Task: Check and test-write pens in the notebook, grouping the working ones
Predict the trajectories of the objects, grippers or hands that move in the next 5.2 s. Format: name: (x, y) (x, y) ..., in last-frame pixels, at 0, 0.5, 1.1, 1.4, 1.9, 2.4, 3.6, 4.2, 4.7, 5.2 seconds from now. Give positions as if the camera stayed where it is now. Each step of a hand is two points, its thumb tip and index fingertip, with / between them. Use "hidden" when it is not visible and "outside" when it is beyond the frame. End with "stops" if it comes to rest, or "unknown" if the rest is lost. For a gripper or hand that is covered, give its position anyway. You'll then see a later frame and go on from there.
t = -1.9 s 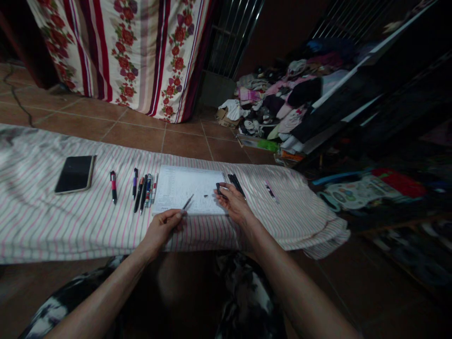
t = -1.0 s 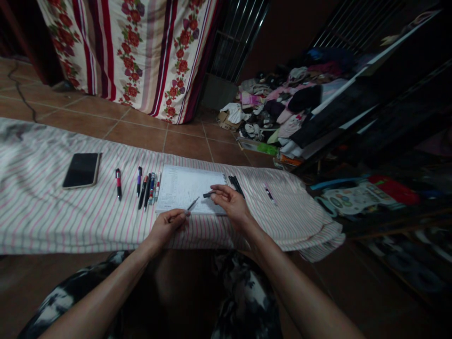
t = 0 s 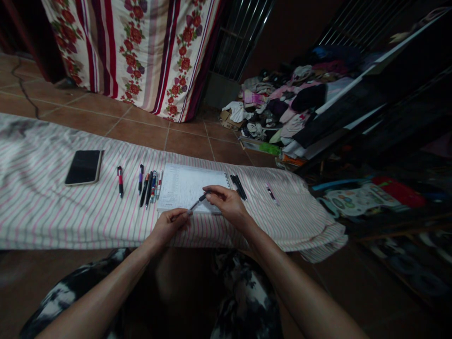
clear pen barrel with black end: (189, 211) (189, 211) (188, 212) (188, 212) (187, 213) (188, 213) (188, 212) (181, 202) (183, 203) (185, 206)
black pen grip sleeve: (203, 197) (202, 197) (201, 199) (202, 199) (199, 201) (196, 204) (196, 206) (188, 194) (190, 196) (192, 199)
left hand: (191, 214)/(193, 217) (191, 214)/(192, 216) (192, 214)/(192, 218) (192, 214)/(192, 219) (191, 215)/(192, 218) (191, 215)/(192, 217) (191, 216)/(194, 209) (187, 205)/(185, 196) (187, 206)/(187, 198) (189, 208)/(189, 200)
right hand: (206, 197)/(202, 191) (204, 198)/(201, 191) (205, 198)/(200, 192) (205, 198)/(199, 192) (203, 199)/(198, 193) (200, 205)/(198, 199) (196, 206)/(199, 198) (228, 193)/(226, 191) (212, 197)/(208, 195) (216, 194)/(215, 192)

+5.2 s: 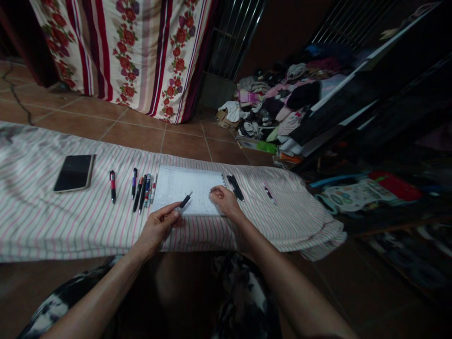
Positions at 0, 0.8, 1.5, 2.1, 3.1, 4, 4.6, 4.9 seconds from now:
clear pen barrel with black end: (179, 210) (191, 331) outside outside outside hidden hidden hidden
black pen grip sleeve: (185, 202) (204, 303) outside outside outside outside outside outside
left hand: (182, 212)/(183, 203) outside/(200, 294) unknown
right hand: (211, 195)/(211, 193) (274, 300)/(259, 276) unknown

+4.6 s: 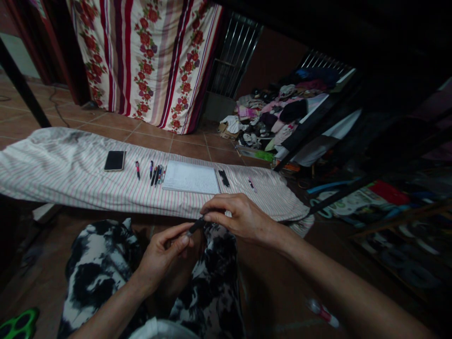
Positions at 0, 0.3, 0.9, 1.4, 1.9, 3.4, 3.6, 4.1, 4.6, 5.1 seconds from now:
right hand: (206, 217)/(200, 216) (204, 218)/(201, 219) (201, 219)/(204, 222) (198, 219)/(212, 231) (194, 213)/(209, 233) (192, 205)/(197, 228) (194, 202)/(193, 223) (202, 212)/(196, 207) (205, 217)/(199, 215) (206, 221)/(200, 221)

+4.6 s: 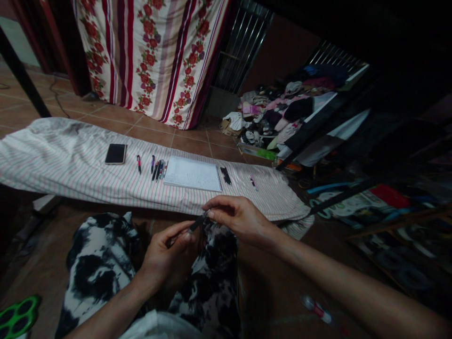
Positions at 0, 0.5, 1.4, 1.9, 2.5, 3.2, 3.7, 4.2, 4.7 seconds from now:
clear pen barrel with black end: (187, 232) (188, 233) (189, 240) (190, 244) (192, 245) (192, 243) (186, 239) (192, 246) (187, 241)
black pen grip sleeve: (196, 223) (198, 226) (197, 234) (199, 239) (199, 240) (201, 238) (195, 228) (197, 237) (195, 235)
small pen tip cone: (205, 214) (206, 219) hidden hidden hidden hidden (202, 221) (202, 229) hidden
left hand: (193, 235)/(196, 223) (194, 236)/(197, 224) (195, 239)/(205, 230) (198, 245)/(206, 237) (196, 248)/(203, 246) (196, 245)/(203, 240) (197, 236)/(201, 240) (199, 239)/(202, 256) (192, 240)/(201, 235)
right hand: (209, 214)/(202, 212) (210, 218)/(203, 218) (208, 228)/(200, 232) (208, 235)/(205, 238) (209, 238)/(215, 246) (204, 225)/(216, 252) (206, 229)/(198, 218) (201, 235)/(195, 227) (198, 231)/(200, 232)

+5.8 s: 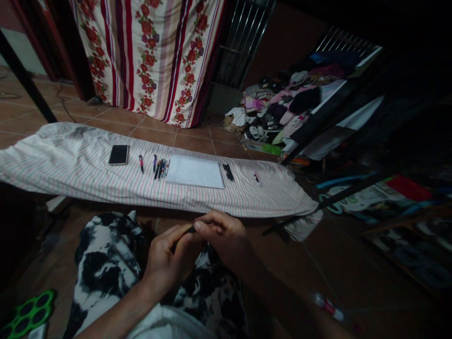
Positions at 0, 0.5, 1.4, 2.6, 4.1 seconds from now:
clear pen barrel with black end: (186, 234) (187, 238) (184, 236) (187, 245) (188, 243)
black pen grip sleeve: (192, 229) (195, 232) (193, 227) (196, 241) (195, 236)
left hand: (191, 234)/(200, 229) (192, 239)/(196, 218) (191, 235)/(194, 222) (188, 247)/(197, 237) (197, 239)/(198, 235)
right hand: (196, 224)/(194, 227) (201, 219)/(211, 239) (201, 214)/(197, 223) (199, 235)/(205, 238) (210, 232)/(202, 238)

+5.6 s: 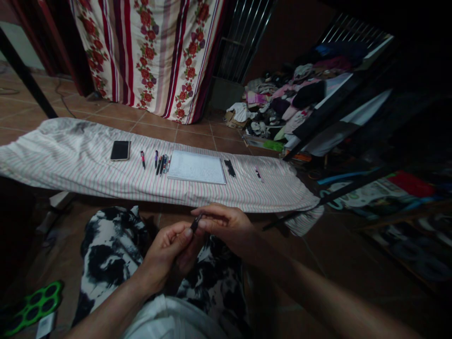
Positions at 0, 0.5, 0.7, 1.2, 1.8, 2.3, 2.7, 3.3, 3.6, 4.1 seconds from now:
clear pen barrel with black end: (191, 234) (194, 230) (193, 231) (190, 225) (195, 222) (195, 213) (202, 193) (207, 163) stops
black pen grip sleeve: (195, 225) (203, 216) (203, 217) (200, 213) (201, 209) (201, 200) (207, 182) (210, 157) stops
small pen tip cone: (200, 218) (212, 203) (211, 204) (209, 202) (207, 198) (207, 190) (211, 174) (213, 152) (212, 152) (216, 153)
left hand: (197, 228)/(200, 240) (199, 236)/(205, 239) (197, 236)/(202, 245) (199, 233)/(198, 238) (195, 230)/(196, 244) (202, 218)/(198, 230) (205, 197)/(204, 209) (208, 167)/(206, 173) (208, 164)/(203, 171) (203, 162)/(208, 169)
right hand: (198, 223)/(191, 214) (210, 208)/(205, 203) (210, 207)/(203, 202) (207, 203)/(202, 200) (203, 207)/(193, 202) (203, 199)/(196, 197) (207, 182)/(203, 181) (210, 155)/(207, 157) (209, 155)/(205, 157) (213, 156)/(211, 158)

